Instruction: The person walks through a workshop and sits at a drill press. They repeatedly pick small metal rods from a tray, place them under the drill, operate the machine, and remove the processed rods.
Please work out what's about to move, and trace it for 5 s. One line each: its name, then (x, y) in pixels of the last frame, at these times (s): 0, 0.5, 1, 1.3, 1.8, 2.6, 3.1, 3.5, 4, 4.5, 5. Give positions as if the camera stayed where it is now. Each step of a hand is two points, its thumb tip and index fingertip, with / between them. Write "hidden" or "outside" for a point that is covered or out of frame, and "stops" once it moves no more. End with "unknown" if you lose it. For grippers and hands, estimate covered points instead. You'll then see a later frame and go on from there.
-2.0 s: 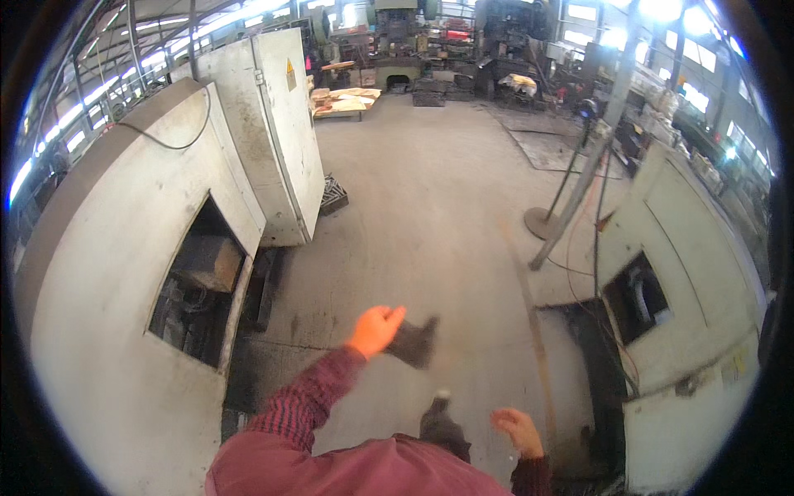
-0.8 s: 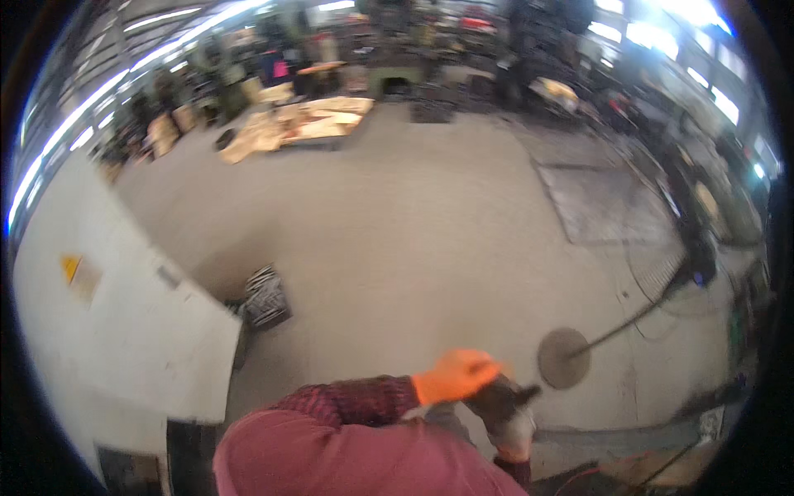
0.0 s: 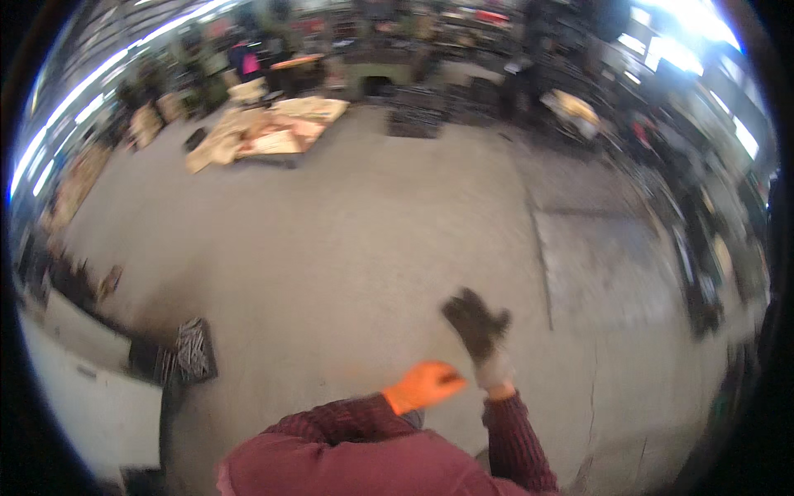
left hand: (463, 385)/(455, 381) (575, 294)/(562, 293) (632, 271)/(627, 267) (659, 281)/(655, 277) (702, 320)/(697, 316) (736, 342)/(735, 340) (749, 338)/(747, 338) (748, 310)/(744, 311) (746, 299)/(743, 300) (730, 277)/(728, 277) (739, 252)/(736, 252)
right hand: (509, 315)/(469, 298) (596, 241)/(570, 231) (643, 232)/(628, 223) (668, 248)/(657, 238) (706, 294)/(701, 286) (749, 341)/(746, 328) (755, 324)/(753, 321) (732, 355)/(731, 353) (734, 350)/(734, 348) (752, 304)/(751, 305) (747, 302)/(746, 302)

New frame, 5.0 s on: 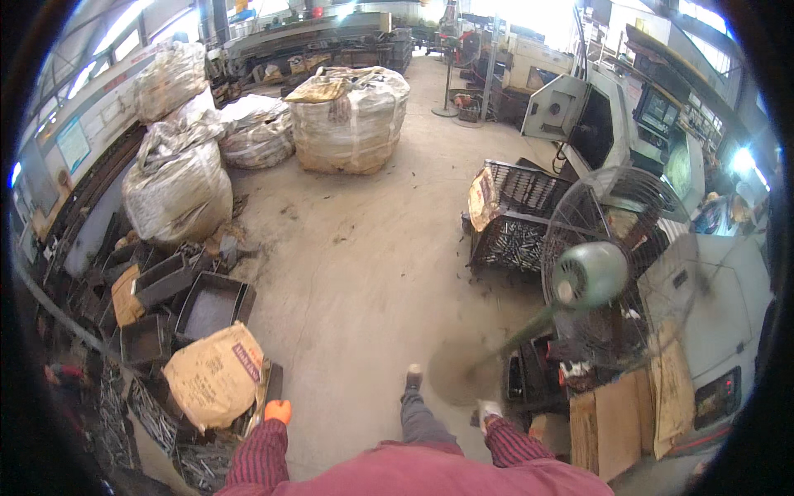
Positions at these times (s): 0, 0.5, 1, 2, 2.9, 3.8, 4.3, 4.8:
left hand: (287, 405)/(283, 409) (323, 335)/(321, 343) (360, 156)/(355, 162) (430, 86)/(429, 90) (394, 101)/(392, 103) (389, 75)/(388, 76) (399, 62)/(397, 63) (409, 56)/(408, 58)
right hand: (476, 402)/(474, 410) (430, 232)/(431, 234) (471, 238)/(472, 243) (471, 122)/(469, 123) (449, 88)/(449, 89) (412, 60)/(411, 62) (437, 67)/(437, 68) (431, 48)/(431, 50)

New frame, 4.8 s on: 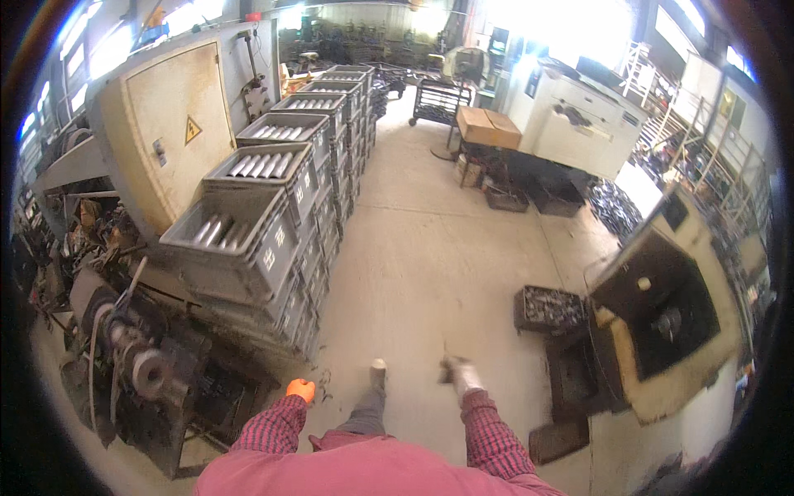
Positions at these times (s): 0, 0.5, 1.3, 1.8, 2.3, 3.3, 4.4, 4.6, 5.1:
left hand: (313, 387)/(309, 388) (384, 239)/(379, 244) (358, 188)/(354, 193) (387, 130)/(383, 134) (394, 100)/(393, 104) (375, 84)/(371, 86) (395, 72)/(394, 74) (394, 74)/(394, 76) (386, 61)/(385, 63)
right hand: (449, 358)/(443, 362) (485, 331)/(480, 336) (456, 149)/(455, 152) (442, 156)/(440, 159) (430, 101)/(432, 103) (435, 80)/(435, 81) (437, 75)/(437, 76) (433, 67)/(433, 68) (422, 72)/(422, 72)

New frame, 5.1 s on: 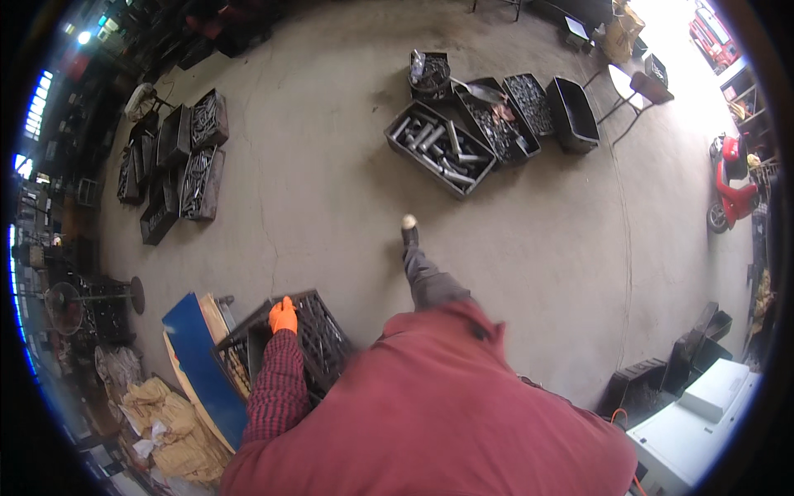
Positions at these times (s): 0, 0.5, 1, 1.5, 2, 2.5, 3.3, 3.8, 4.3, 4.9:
left hand: (288, 299)/(294, 311) (277, 241)/(278, 250) (252, 82)/(250, 89) (320, 4)/(316, 9) outside outside outside outside outside outside
right hand: (504, 353)/(503, 361) (416, 45)/(419, 53) (425, 109)/(416, 117) outside/(441, 8) outside outside outside outside stops

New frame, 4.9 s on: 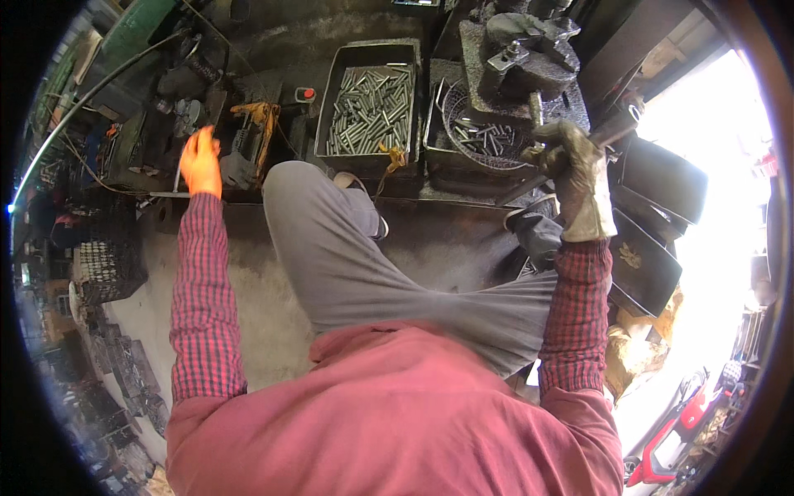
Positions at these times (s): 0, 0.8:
left hand: (208, 133)/(214, 131) (380, 136)/(378, 129)
right hand: (565, 125)/(542, 133) (559, 140)/(544, 144)

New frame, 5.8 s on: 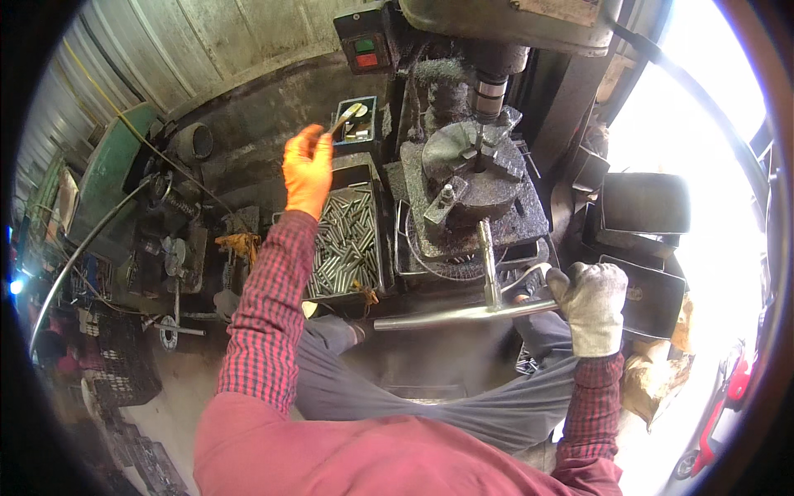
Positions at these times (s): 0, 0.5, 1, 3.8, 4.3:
long drill press feed lever: (710, 109) (710, 109) (710, 109) (710, 232) (703, 229)
left hand: (329, 137)/(320, 126) (318, 122)/(316, 118) (325, 138)/(323, 133) (334, 210)/(343, 210) (333, 220)/(338, 215)

